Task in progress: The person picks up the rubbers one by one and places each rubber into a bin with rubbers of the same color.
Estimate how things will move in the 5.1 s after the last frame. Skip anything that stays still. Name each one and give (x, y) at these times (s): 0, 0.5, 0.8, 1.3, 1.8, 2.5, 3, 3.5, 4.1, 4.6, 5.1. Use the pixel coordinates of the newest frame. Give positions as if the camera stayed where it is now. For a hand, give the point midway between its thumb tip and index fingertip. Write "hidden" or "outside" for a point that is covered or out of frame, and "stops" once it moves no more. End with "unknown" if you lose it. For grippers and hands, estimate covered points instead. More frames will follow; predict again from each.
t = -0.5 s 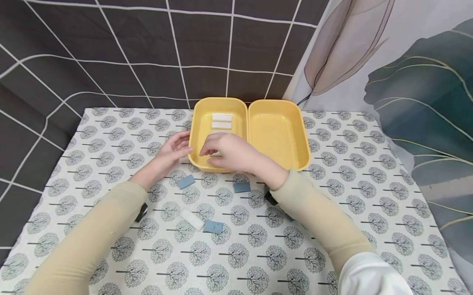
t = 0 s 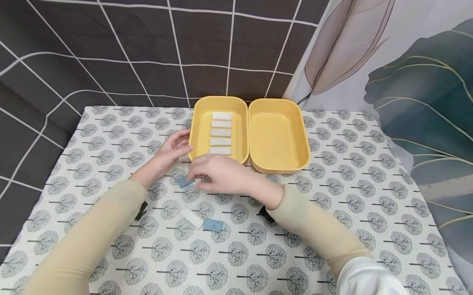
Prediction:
white rectangular rubber: (192, 217) (192, 217) (192, 217) (192, 217) (192, 218) (192, 217) (191, 218) (190, 219) (191, 205) (196, 188) (207, 166)
right hand: (193, 184) (187, 207) (188, 214) (188, 216) (188, 215) (190, 219) (188, 220) (187, 219) (186, 206) (190, 188) (202, 164)

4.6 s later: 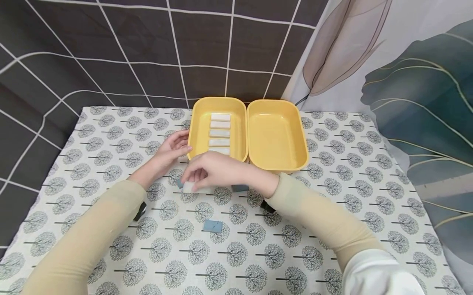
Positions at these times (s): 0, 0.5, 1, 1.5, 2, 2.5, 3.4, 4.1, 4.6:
white rectangular rubber: (195, 188) (206, 167) (215, 155) (220, 156) (220, 159) stops
right hand: (189, 188) (201, 164) (210, 152) (215, 153) (216, 156) (214, 159) (216, 159) (215, 156) (226, 138)

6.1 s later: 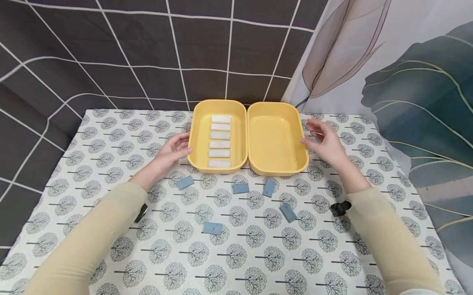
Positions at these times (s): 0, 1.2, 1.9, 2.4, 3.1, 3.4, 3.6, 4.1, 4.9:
blue rectangular rubber: (185, 183) (185, 183) (185, 183) (185, 183) (185, 182) (185, 182) (185, 182) (186, 184) (205, 187)
left hand: (193, 142) (188, 145) (186, 160) (188, 174) (189, 181) (190, 181) (190, 182) (191, 183) (210, 187)
right hand: (308, 129) (304, 139) stops

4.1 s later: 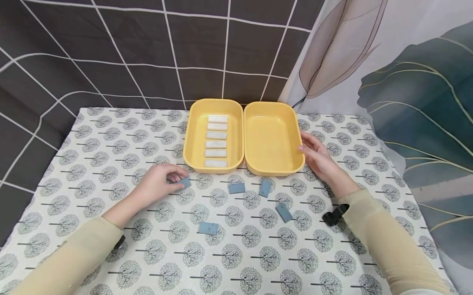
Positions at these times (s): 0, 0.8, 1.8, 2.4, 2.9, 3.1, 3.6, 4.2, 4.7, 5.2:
blue rectangular rubber: (182, 184) (201, 187) (239, 159) (259, 156) (269, 158) (270, 159) (270, 164) stops
left hand: (187, 183) (206, 187) (246, 158) (268, 153) (278, 155) (279, 156) (279, 162) (276, 161) (277, 160) (272, 148)

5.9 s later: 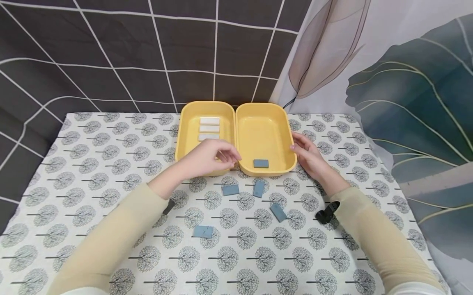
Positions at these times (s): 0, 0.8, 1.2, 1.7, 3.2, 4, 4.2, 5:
blue rectangular rubber: (202, 232) (202, 232) (202, 232) (203, 231) (213, 225) (234, 190) (236, 182) (250, 156)
left hand: (240, 163) (215, 199) (211, 219) (206, 233) (215, 226) (237, 191) (240, 183) (254, 156)

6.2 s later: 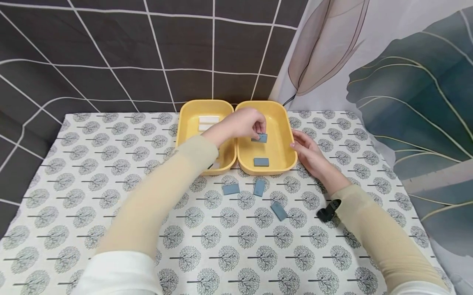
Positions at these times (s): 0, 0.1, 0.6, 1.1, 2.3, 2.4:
blue rectangular rubber: (259, 138) (259, 138) (258, 144) (258, 149) stops
left hand: (263, 136) (263, 137) (262, 142) (262, 146) stops

